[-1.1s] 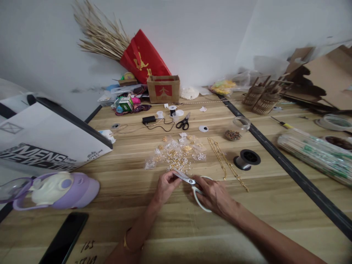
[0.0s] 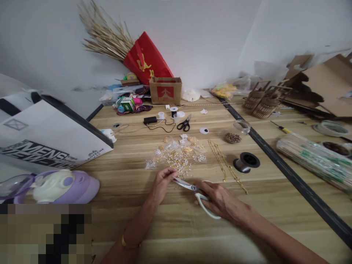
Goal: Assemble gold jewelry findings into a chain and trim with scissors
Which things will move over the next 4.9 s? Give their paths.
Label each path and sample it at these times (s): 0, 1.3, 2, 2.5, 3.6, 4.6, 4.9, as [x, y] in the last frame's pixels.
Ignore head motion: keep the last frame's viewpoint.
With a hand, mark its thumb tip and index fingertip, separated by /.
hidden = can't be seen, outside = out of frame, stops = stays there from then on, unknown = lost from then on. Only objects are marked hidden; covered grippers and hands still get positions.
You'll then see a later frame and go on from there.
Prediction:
large white-handled scissors: [197, 191] [202, 226] stops
thin strand with gold beads: [175, 178] [185, 174] [185, 175] stops
left hand: [178, 174]/[177, 174] [185, 174]/[183, 172] [185, 175]/[183, 174] [183, 174]/[182, 173] [184, 174]/[184, 174] [184, 176]/[187, 175] [184, 179]/[187, 180]
right hand: [198, 200]/[194, 193] [186, 175]/[182, 168] [185, 173]/[184, 177] [183, 176]/[184, 175] [187, 174]/[187, 177] [188, 175]/[188, 178] [189, 177]/[188, 180]

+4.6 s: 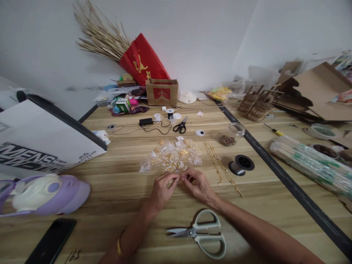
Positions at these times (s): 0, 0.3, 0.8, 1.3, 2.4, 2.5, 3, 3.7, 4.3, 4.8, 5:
thin strand with gold beads: [180, 180] [180, 180] [180, 178] [181, 181] [181, 179] [181, 180] [182, 196] stops
left hand: [179, 180]/[182, 179] [179, 183]/[182, 184] [178, 177]/[180, 174] [181, 180]/[181, 186] [180, 184]/[182, 184] [180, 185]/[182, 185] [178, 197]/[181, 199] [179, 200]/[180, 202] stops
right hand: [183, 179]/[183, 182] [184, 181]/[183, 184] [183, 180]/[184, 182] [182, 177]/[182, 179] [184, 174]/[184, 175] [184, 176]/[184, 176] [187, 197]/[186, 199] [194, 194]/[191, 199] [192, 191]/[191, 196] stops

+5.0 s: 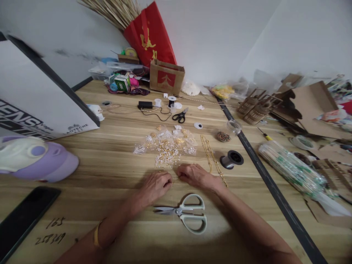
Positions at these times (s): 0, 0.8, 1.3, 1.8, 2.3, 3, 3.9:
thin strand with gold beads: [175, 180] [177, 178] [175, 176] [175, 175] [172, 175] [172, 176] [180, 171]
left hand: [170, 183]/[170, 186] [173, 182]/[172, 184] [169, 178]/[168, 182] [169, 177]/[168, 181] [163, 168]/[163, 170] [162, 175]/[163, 176] [161, 179]/[162, 184]
right hand: [182, 176]/[181, 179] [183, 175]/[184, 177] [183, 174]/[183, 176] [184, 173]/[183, 174] [183, 169]/[185, 172] [182, 164]/[184, 170] [220, 153]/[219, 156]

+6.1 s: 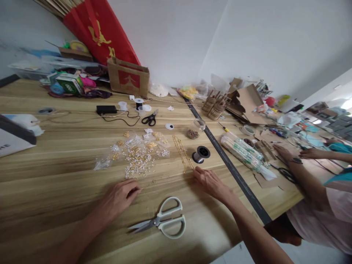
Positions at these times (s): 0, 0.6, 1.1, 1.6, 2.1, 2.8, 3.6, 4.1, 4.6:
thin strand with gold beads: [157, 182] [157, 182] [187, 175] [158, 178] [163, 178] [155, 179] stops
left hand: [139, 189]/[139, 194] [145, 185]/[149, 187] [184, 179]/[187, 179] [158, 168]/[157, 173] [160, 175]/[160, 181] [154, 175]/[154, 181] [154, 184]/[153, 184] [154, 182]/[153, 185] [153, 182]/[152, 187]
right hand: [199, 178]/[196, 180] [199, 173]/[198, 176] [197, 172]/[196, 176] [202, 170]/[202, 174] [185, 177]/[182, 169] [157, 176]/[157, 176] [162, 171]/[162, 174] stops

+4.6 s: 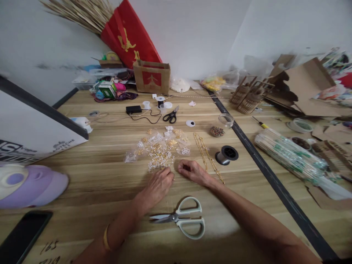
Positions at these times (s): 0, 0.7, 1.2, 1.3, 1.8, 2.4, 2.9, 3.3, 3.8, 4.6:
left hand: [172, 179]/[171, 183] [173, 179]/[174, 180] [173, 172]/[171, 172] [172, 173]/[171, 172] [172, 172]/[171, 172] [172, 173]/[172, 173] stops
right hand: [180, 171]/[180, 173] [180, 167]/[181, 169] [179, 170]/[180, 172] [179, 171]/[180, 174] [177, 175]/[178, 178] stops

